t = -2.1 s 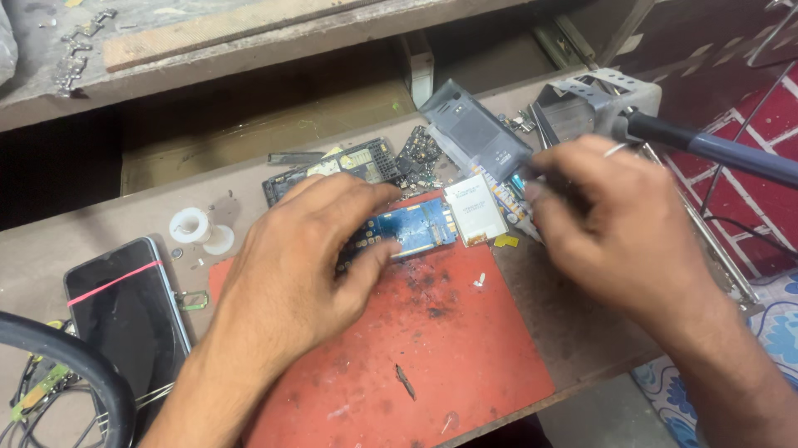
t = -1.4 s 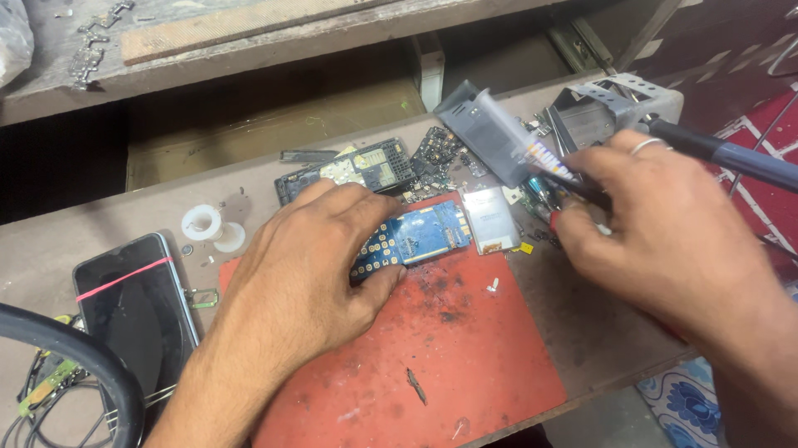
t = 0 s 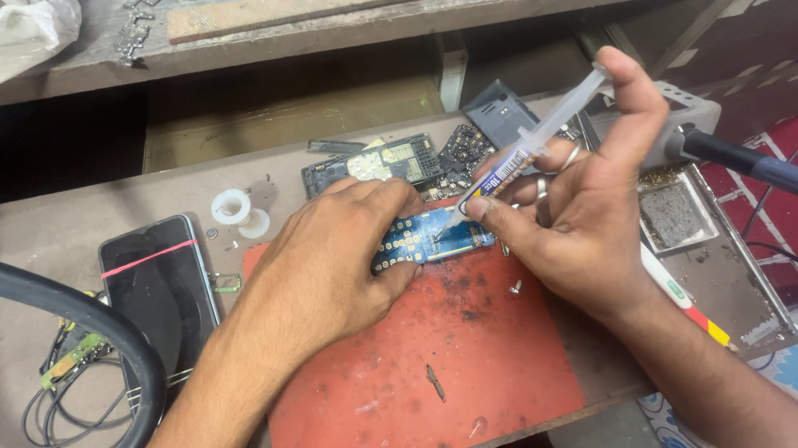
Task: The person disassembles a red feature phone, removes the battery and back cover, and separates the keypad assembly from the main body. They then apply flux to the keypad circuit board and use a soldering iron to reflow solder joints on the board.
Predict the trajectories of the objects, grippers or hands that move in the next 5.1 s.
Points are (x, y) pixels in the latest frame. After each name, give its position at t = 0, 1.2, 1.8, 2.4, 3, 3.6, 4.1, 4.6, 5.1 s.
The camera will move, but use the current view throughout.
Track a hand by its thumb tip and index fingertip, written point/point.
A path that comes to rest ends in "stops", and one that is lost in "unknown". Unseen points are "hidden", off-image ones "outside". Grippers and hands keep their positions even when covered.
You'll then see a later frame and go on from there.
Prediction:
flux syringe with blue label: (524, 152) (517, 164) (522, 166) (516, 169) (562, 106) (528, 147) stops
black metal tweezers: hidden (534, 236) (541, 239) (532, 243) (594, 170) (576, 181) (581, 247) (652, 95) (703, 133)
blue-handled soldering iron: (754, 163) (754, 163) (754, 163) (754, 163) (754, 163) (754, 163) (754, 163) (787, 182) outside
left hand: (410, 267)/(408, 214) (411, 265)/(402, 215) (410, 262)/(402, 215) (409, 262)/(401, 214) (402, 265)/(396, 209) (415, 268)/(405, 206) (520, 269)/(580, 193) (612, 127)/(622, 113) (677, 136)/(704, 108)
right hand: (479, 202)/(595, 58) (477, 214)/(589, 77) (478, 213)/(596, 76) (476, 214)/(594, 76) (595, 169)/(587, 79) (575, 201)/(572, 152) (588, 257)/(612, 225) (733, 174)/(769, 158) outside/(796, 124)

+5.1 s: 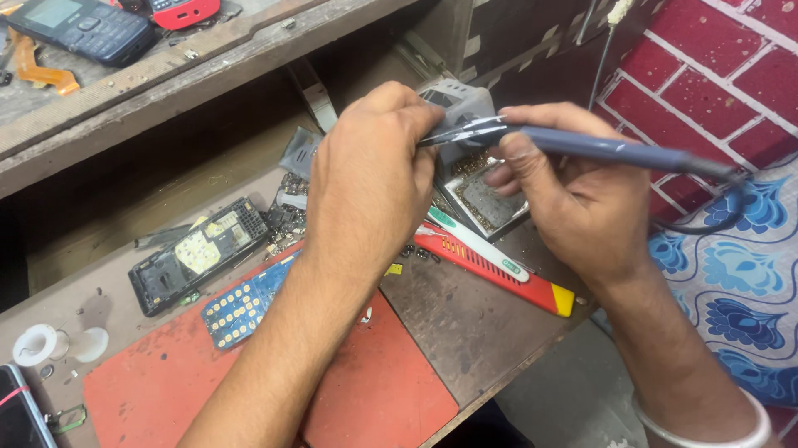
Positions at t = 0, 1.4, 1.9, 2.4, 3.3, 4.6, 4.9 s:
blue-handled soldering iron: (586, 147) (583, 180) (584, 185) (579, 179) (583, 178) (602, 180) (597, 193)
left hand: (428, 145)/(438, 114) (431, 145)/(440, 117) (424, 148)/(439, 121) (425, 146)/(441, 116) (422, 156)/(441, 119) (412, 166)/(442, 122) (412, 164)/(444, 121)
right hand: (509, 133)/(504, 109) (511, 164)/(510, 152) (505, 163)/(507, 148) (510, 160)/(505, 152) (518, 166)/(509, 157) (536, 157)/(528, 153) (515, 157)/(516, 148)

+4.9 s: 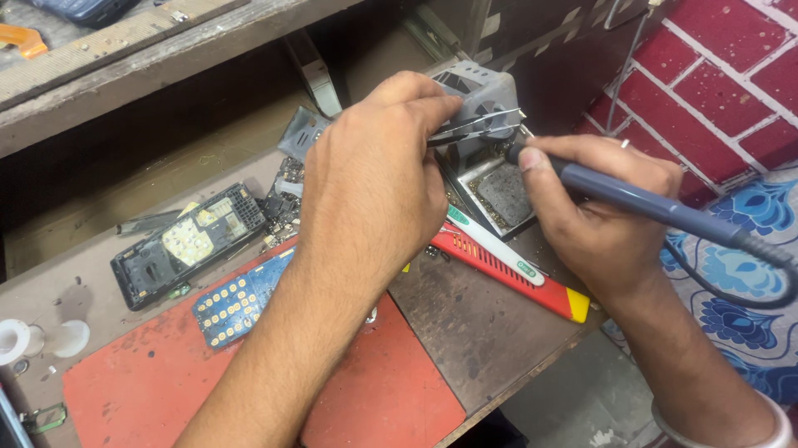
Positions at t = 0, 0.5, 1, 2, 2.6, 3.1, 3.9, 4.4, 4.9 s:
blue-handled soldering iron: (623, 195) (638, 177) (664, 170) (613, 182) (611, 172) (608, 177) (633, 180) (605, 180) (599, 183)
left hand: (416, 153)/(453, 106) (409, 154)/(450, 104) (407, 160)/(449, 106) (412, 164)/(449, 105) (410, 163)/(450, 106) (409, 164)/(450, 106) (402, 168)/(443, 108) stops
right hand: (531, 149)/(532, 139) (566, 147)/(550, 144) (602, 138)/(584, 145) (530, 152)/(525, 137) (534, 152)/(526, 142) (533, 151)/(521, 145) (564, 149)/(552, 147) (532, 155)/(522, 145) (529, 154)/(522, 141)

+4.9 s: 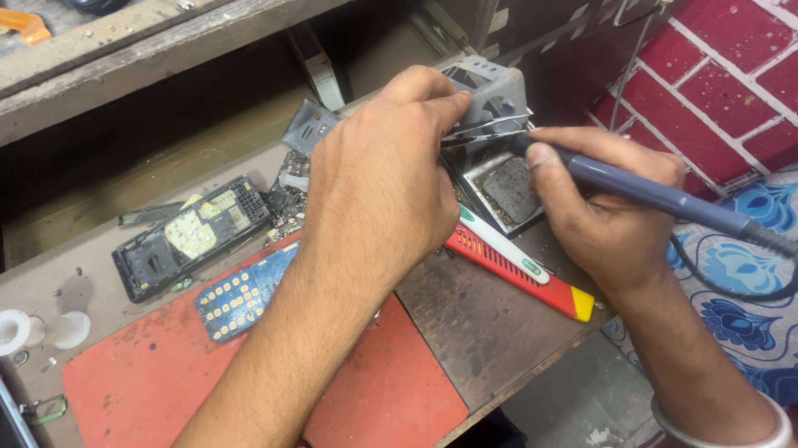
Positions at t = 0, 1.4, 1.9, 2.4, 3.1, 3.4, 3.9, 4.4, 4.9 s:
black metal tweezers: (464, 134) (259, 110) (117, 232) (168, 329) (185, 340) stops
blue-handled soldering iron: (617, 182) (638, 207) (478, 255) (461, 274) (406, 282) (402, 288) (395, 290) (397, 288) (403, 283)
left hand: (415, 168)/(460, 105) (241, 158)/(263, 98) (103, 276)/(127, 223) (151, 352)/(173, 303) (164, 363)/(176, 338) (164, 366)/(176, 336) stops
right hand: (545, 150)/(538, 137) (590, 175)/(547, 176) (417, 247)/(400, 216) (387, 270)/(372, 239) (334, 302)/(323, 280) (333, 306)/(321, 281) (327, 310)/(314, 282) (332, 309)/(320, 284) (339, 304)/(324, 280)

